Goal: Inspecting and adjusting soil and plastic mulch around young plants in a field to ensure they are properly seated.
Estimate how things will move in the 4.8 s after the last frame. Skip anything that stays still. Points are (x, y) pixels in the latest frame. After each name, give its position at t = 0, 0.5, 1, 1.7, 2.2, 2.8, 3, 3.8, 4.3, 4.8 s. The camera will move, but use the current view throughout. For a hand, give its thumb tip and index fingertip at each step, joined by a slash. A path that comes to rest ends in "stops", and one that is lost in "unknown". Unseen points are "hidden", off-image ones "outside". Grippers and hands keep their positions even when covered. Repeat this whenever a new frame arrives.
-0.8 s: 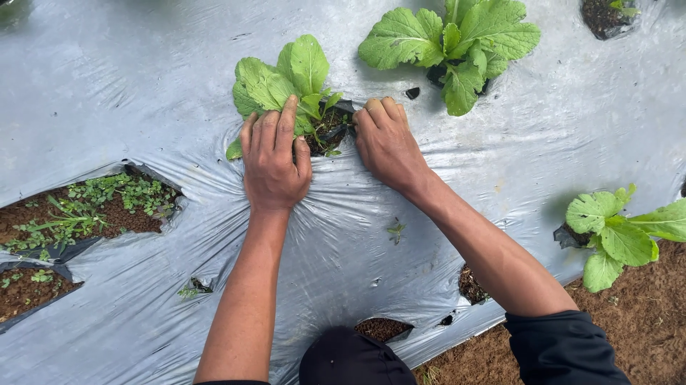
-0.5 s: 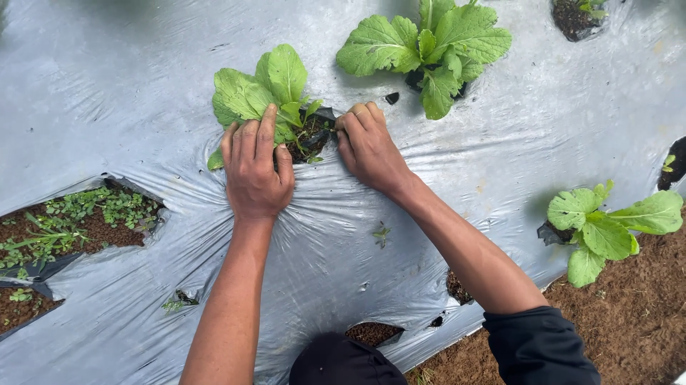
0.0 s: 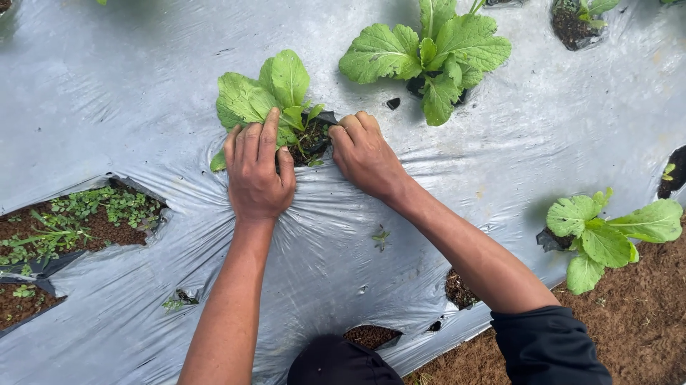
long thin brown root: hidden hidden hidden (335, 139) (451, 177) (323, 245) stops
right hand: (335, 138)/(334, 137) (327, 143)/(326, 139) (314, 151)/(309, 146) (358, 122)/(350, 120) (618, 118)/(624, 111) (418, 167)/(414, 150) (379, 146)/(370, 131) (333, 131)/(339, 132) (317, 153)/(315, 151) (310, 160)/(309, 146)

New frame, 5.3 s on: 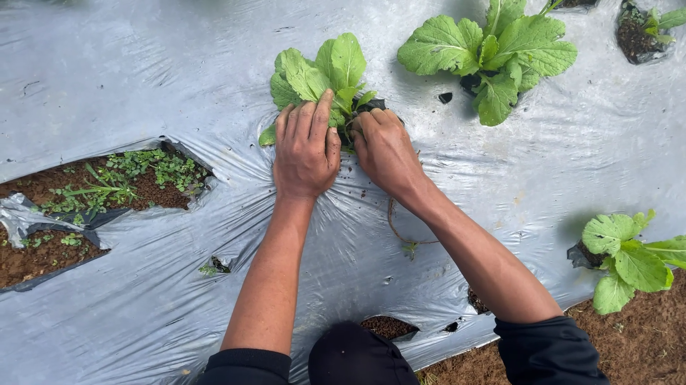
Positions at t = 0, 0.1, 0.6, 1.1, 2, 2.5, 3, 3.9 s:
small weed clump with soil: hidden hidden hidden hidden hidden (398, 180) (390, 192) (377, 209)
left hand: (330, 126)/(331, 88) (330, 126)/(332, 87) (330, 126)/(332, 88) (330, 126)/(330, 88) (330, 125)/(330, 87) (330, 129)/(338, 87) (268, 126)/(254, 101) (346, 138)/(320, 102)
right hand: (358, 136)/(358, 132) (362, 131)/(362, 129) (352, 147)/(355, 138) (373, 142)/(370, 141) (357, 132)/(357, 130) (386, 193)/(383, 170) (351, 207)/(346, 192) (364, 133)/(349, 103)

